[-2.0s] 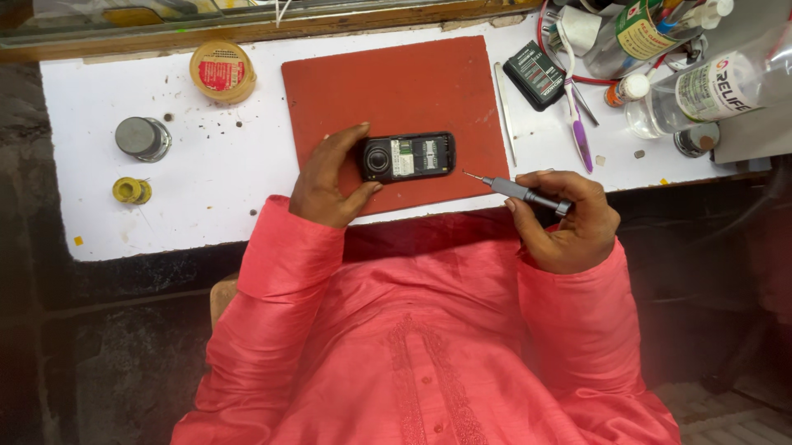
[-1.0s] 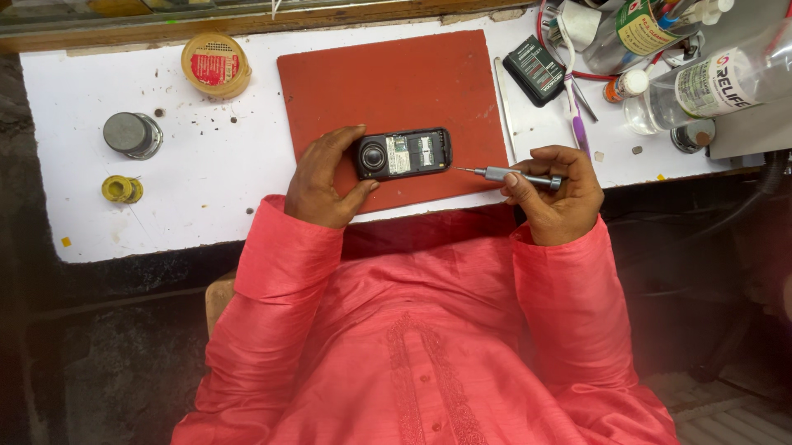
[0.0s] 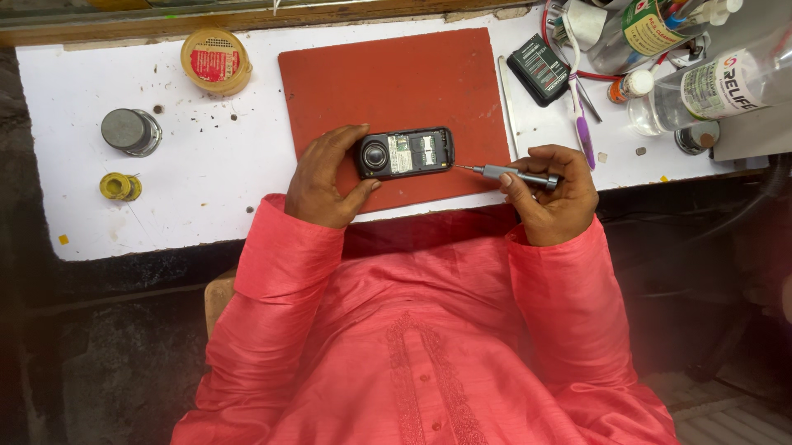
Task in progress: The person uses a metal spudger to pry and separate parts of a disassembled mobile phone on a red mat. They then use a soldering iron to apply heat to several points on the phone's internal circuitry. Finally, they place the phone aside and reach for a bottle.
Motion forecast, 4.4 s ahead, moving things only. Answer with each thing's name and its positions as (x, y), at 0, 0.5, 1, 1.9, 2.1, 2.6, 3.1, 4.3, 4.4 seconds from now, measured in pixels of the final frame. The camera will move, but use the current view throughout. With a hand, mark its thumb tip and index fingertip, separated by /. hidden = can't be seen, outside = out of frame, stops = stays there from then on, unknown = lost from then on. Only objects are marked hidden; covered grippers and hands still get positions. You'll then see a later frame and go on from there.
grey precision screwdriver: (505, 174) (500, 175) (461, 156) (459, 152) stops
right hand: (506, 176)/(534, 153) (495, 177)/(519, 153) (460, 175)/(455, 145) (455, 162)/(451, 122) (457, 159)/(450, 126) (457, 162)/(453, 127) (450, 166)/(446, 131) (459, 156)/(452, 126) (456, 150)/(455, 128)

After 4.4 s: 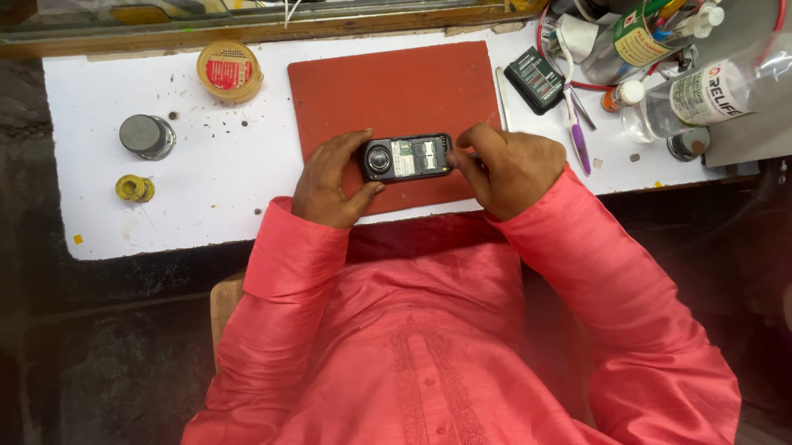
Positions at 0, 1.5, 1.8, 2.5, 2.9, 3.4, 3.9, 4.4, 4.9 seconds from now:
grey precision screwdriver: (463, 161) (465, 153) (464, 156) (495, 165) (545, 163) (559, 169) (551, 171) (519, 182) (453, 216)
left hand: (382, 188)/(368, 132) (455, 145)/(398, 60) (423, 152)/(397, 101) (344, 173)/(332, 143) (237, 157)/(225, 148) (230, 130)/(214, 128) (227, 131)/(217, 135) (287, 161)/(269, 153) (391, 223)/(367, 206)
right hand: (457, 162)/(456, 141) (450, 163)/(442, 126) (462, 166)/(444, 127) (491, 170)/(501, 137) (545, 163)/(575, 146) (560, 169)/(592, 155) (553, 171)/(581, 160) (521, 187)/(546, 170) (460, 225)/(477, 200)

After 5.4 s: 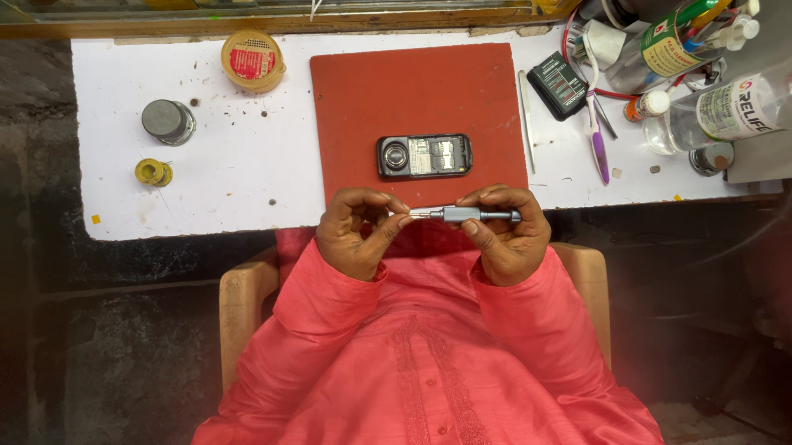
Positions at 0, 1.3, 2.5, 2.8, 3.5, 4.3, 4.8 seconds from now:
grey precision screwdriver: (463, 214) (464, 213) (506, 189) (485, 194) (470, 189) (457, 177) hidden
left hand: (403, 218)/(382, 202) (402, 218)/(380, 203) (402, 188)/(392, 135) (403, 189)/(395, 141) (405, 192)/(398, 144) (410, 190)/(401, 139) (462, 161)/(438, 94)
right hand: (468, 224)/(486, 200) (470, 223)/(489, 199) (506, 195)/(533, 173) (486, 200)/(498, 182) (470, 195)/(476, 174) (454, 182)/(455, 156) (431, 188)/(445, 132)

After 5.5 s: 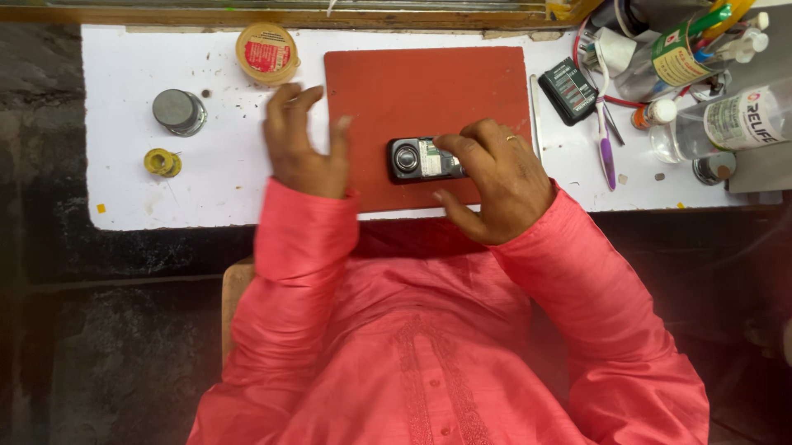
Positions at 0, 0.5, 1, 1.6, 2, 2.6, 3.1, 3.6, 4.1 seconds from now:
grey precision screwdriver: hidden (449, 169) (545, 165) (554, 179) (511, 193) (476, 204) (482, 202) (487, 146) (478, 139)
left hand: (345, 123)/(317, 96) (255, 120)/(239, 118) (247, 110)/(239, 117) (246, 120)/(236, 126) (362, 174)/(346, 164) (409, 189)/(392, 179) (408, 185)/(395, 164) (407, 191)/(388, 134) (409, 194)/(393, 138)
right hand: (449, 191)/(443, 144) (454, 173)/(445, 155) (538, 171)/(567, 149) (552, 180)/(584, 167) (512, 201)/(541, 184) (479, 215)/(501, 200) (482, 214)/(508, 201) (483, 152)/(492, 123) (475, 145)/(479, 116)

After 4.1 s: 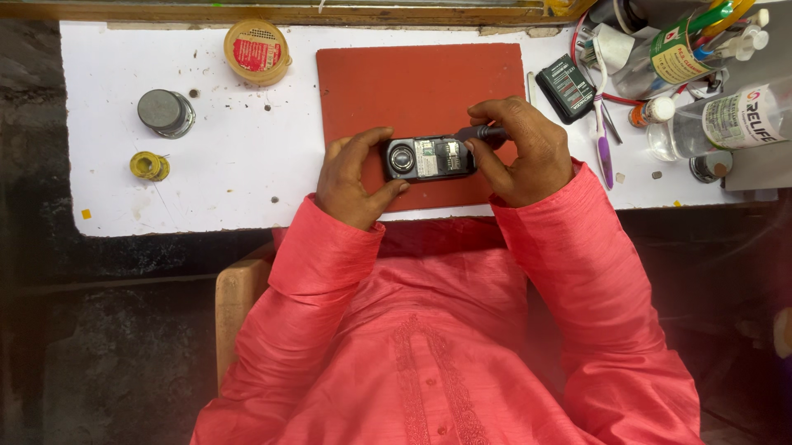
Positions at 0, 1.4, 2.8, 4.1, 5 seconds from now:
grey precision screwdriver: (474, 133) (499, 130) (486, 167) (491, 150) (479, 143)
left hand: (405, 190)/(388, 133) (406, 190)/(388, 137) (430, 170)/(421, 166) (404, 192)/(391, 132) (409, 194)/(398, 145)
right hand: (471, 140)/(474, 110) (497, 127)/(513, 110) (499, 162)/(513, 155) (486, 157)/(504, 135) (475, 148)/(488, 126)

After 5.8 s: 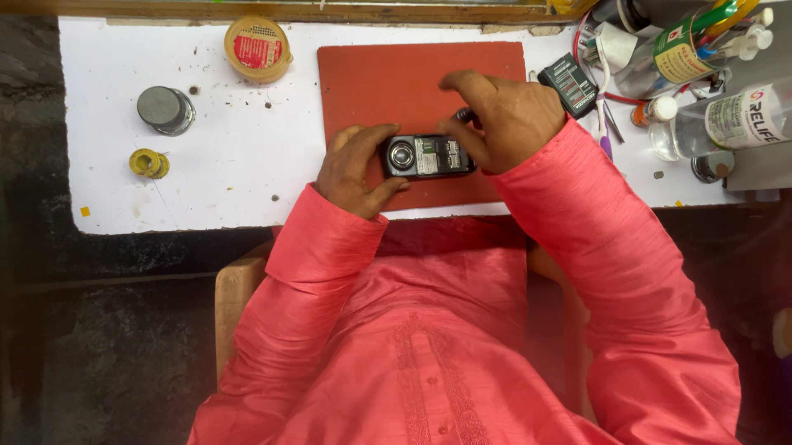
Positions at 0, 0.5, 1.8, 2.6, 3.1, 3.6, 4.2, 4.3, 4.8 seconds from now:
grey precision screwdriver: (462, 117) (454, 113) (461, 109) (537, 148) (550, 173) (546, 179) (492, 189) (477, 192) (463, 193)
left hand: (405, 189)/(392, 128) (424, 175)/(395, 103) (405, 185)/(396, 122) (231, 120)/(219, 113) (223, 96)/(217, 102) (238, 109)/(228, 110) (363, 179)/(342, 168) (377, 184)/(357, 172) (398, 182)/(377, 171)
right hand: (445, 134)/(443, 76) (420, 132)/(442, 67) (444, 116)/(443, 70) (532, 151)/(564, 127) (545, 174)/(578, 158) (545, 180)/(577, 165) (496, 197)/(520, 178) (482, 202)/(503, 183) (466, 205)/(489, 189)

